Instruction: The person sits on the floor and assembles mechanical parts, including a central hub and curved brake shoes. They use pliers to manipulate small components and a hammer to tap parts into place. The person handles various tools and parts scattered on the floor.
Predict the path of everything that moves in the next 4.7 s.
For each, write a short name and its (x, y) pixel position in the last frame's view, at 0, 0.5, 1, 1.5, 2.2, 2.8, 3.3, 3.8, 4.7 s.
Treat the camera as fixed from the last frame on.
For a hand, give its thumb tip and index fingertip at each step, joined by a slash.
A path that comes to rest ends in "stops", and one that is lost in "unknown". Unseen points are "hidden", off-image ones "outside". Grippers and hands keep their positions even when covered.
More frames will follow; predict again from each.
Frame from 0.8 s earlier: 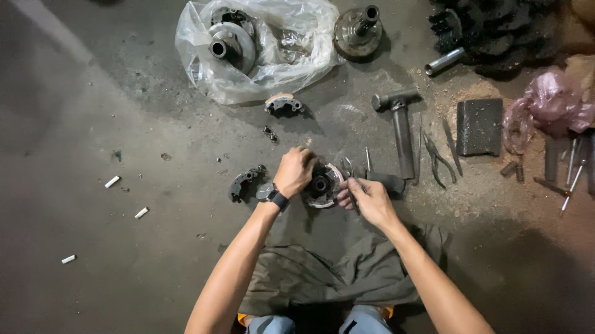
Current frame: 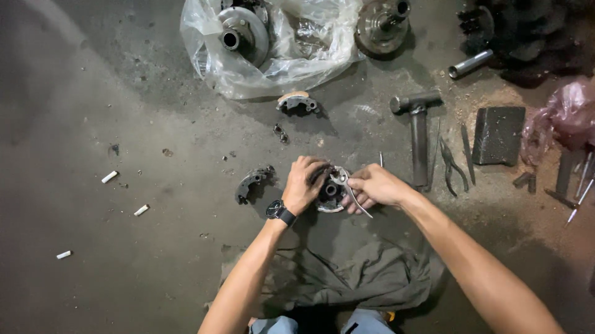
round hub assembly with curved shoes: (331, 189) (328, 186) (325, 186) (327, 187) (329, 192) (328, 194) (330, 167) stops
silver metal pliers: (350, 188) (349, 183) (345, 181) (344, 179) (349, 158) (333, 146) (395, 167) (373, 152) (316, 202)
left hand: (325, 175)/(327, 165) (326, 176)/(327, 165) (325, 176)/(326, 165) (326, 177)/(327, 166) (334, 207)/(315, 166) (330, 217)/(312, 172) (297, 165)/(302, 149) (280, 164)/(277, 157) (305, 202)/(308, 192)
right hand: (350, 180)/(346, 190) (348, 173)/(348, 185) (345, 173)/(348, 186) (344, 173)/(350, 183) (354, 157)/(350, 164) (337, 153)/(336, 154) (389, 166)/(395, 154) (363, 162)/(360, 162) (318, 213)/(316, 217)

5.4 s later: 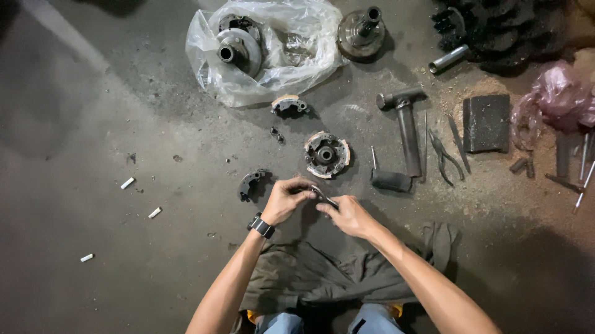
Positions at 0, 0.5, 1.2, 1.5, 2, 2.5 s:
round hub assembly with curved shoes: (326, 155) (326, 155) (327, 149) (328, 147) (321, 152) (321, 144)
silver metal pliers: (324, 197) (354, 184) (355, 166) (355, 155) (340, 169) (338, 165)
left hand: (313, 195)/(314, 188) (317, 172)/(317, 165) (324, 179)/(328, 162) (324, 170)/(325, 156) (301, 150)/(293, 133) (289, 131)/(283, 118)
right hand: (319, 207)/(330, 214) (353, 185)/(341, 189) (353, 175)/(351, 184) (356, 167)/(351, 178) (345, 174)/(341, 181) (339, 170)/(331, 174)

